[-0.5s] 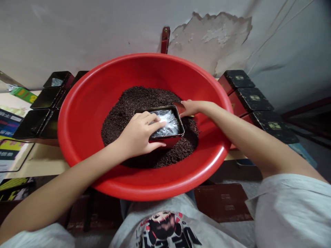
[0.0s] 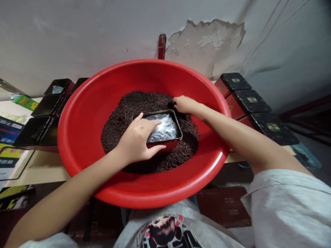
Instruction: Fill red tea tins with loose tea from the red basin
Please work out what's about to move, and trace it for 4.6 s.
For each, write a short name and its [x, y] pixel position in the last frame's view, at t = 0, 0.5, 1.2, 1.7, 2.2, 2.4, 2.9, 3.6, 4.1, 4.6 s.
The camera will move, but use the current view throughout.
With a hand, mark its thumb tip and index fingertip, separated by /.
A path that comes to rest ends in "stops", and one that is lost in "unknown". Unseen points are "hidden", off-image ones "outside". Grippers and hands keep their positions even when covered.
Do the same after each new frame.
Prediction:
red tea tin: [161, 134] [159, 136] [155, 140] [153, 139] [151, 140] [151, 137] [153, 140] [153, 126] [242, 141] outside
black and gold tin lid: [176, 112] [171, 111] [156, 131] [152, 128] [149, 131] [150, 129] [154, 130] [148, 105] [262, 120] outside
clear plastic liner bag: [163, 128] [145, 133] hidden hidden hidden hidden hidden hidden hidden hidden
right hand: [175, 106]/[174, 104] [155, 78]/[147, 81] [138, 127]/[134, 114] [156, 152]/[139, 113] [155, 155]/[140, 115] [154, 155]/[141, 115] [164, 151]/[159, 144] [158, 125]/[162, 96] unknown

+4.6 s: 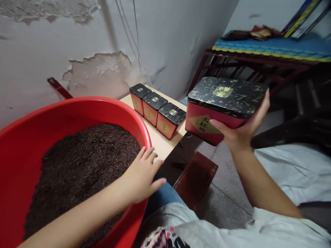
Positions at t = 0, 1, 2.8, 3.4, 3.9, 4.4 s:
red tea tin: [220, 117] [189, 118] hidden hidden hidden hidden
black and gold tin lid: [227, 94] [190, 104] hidden [176, 114] stops
left hand: [166, 177]/[163, 163] [165, 178]/[169, 173] [51, 224]/[62, 212] outside unknown
right hand: [207, 126]/[264, 90] [201, 115]/[194, 116] [156, 137]/[156, 128] [91, 194]/[91, 184] [90, 181]/[93, 172] [40, 237]/outside

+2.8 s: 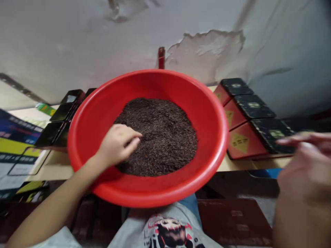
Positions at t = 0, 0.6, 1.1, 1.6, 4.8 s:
red tea tin: hidden [61, 138] [46, 158] [82, 112] [133, 116]
black and gold tin lid: hidden hidden [34, 154] [83, 120] hidden
left hand: [136, 140]/[139, 139] [72, 145]/[73, 151] [44, 166]/[37, 164] [107, 148]/[97, 147] unknown
right hand: [266, 141]/[280, 131] [145, 142]/[146, 136] [149, 134]/[151, 129] [131, 142]/[126, 86] [127, 148]/[122, 143]

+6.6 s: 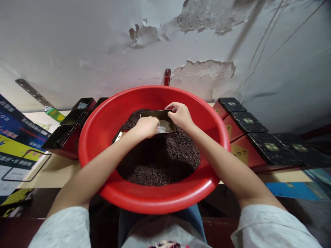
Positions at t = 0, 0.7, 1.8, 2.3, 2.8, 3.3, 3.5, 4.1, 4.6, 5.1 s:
red tea tin: [158, 124] [157, 127] [154, 127] [154, 127] [154, 127] [155, 129] [158, 131] [153, 126] [153, 125] [156, 124]
clear plastic liner bag: [161, 127] [154, 127] [154, 119] [152, 123] [154, 122] [155, 121] [159, 122] [153, 114] [154, 113] [156, 113]
left hand: [159, 128]/[158, 129] [160, 142]/[161, 146] [144, 119]/[144, 120] [135, 117]/[136, 124] [138, 115]/[141, 121] [139, 123]/[139, 125] [140, 126]/[140, 125] [137, 118]/[140, 121] [138, 117]/[138, 124] [149, 124]/[142, 129]
right hand: [171, 115]/[165, 112] [157, 122]/[159, 119] [162, 113]/[170, 114] [165, 119]/[172, 116] [168, 108]/[176, 115] [164, 121]/[168, 121] [172, 108]/[177, 111] [164, 126]/[167, 112] [162, 125]/[167, 110] [169, 114]/[174, 112]

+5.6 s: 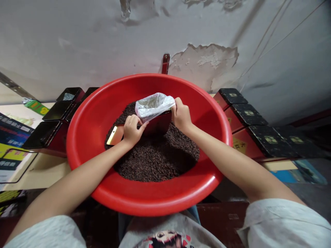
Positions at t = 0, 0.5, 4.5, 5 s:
red tea tin: [156, 119] [154, 119] [172, 137] [170, 137]
clear plastic liner bag: [155, 107] [154, 109] [173, 130] [170, 135]
left hand: [148, 121]/[140, 127] [147, 127]/[143, 131] [159, 127]/[158, 121] [158, 129]/[158, 120]
right hand: [173, 104]/[172, 108] [171, 113]/[171, 115] unknown

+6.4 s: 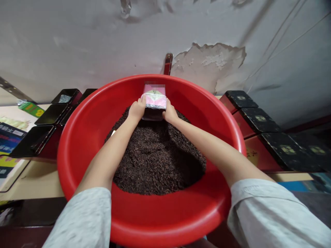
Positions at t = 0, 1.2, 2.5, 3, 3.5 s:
red tea tin: [155, 101] [151, 118] stops
clear plastic liner bag: [155, 103] [153, 128] [150, 132] stops
left hand: [140, 104]/[143, 95] [139, 134]/[142, 121] [156, 171]/[168, 170] [163, 194]/[174, 189] [156, 153]/[162, 151]
right hand: [164, 113]/[165, 98] [167, 132]/[163, 114] [163, 126]/[154, 119] stops

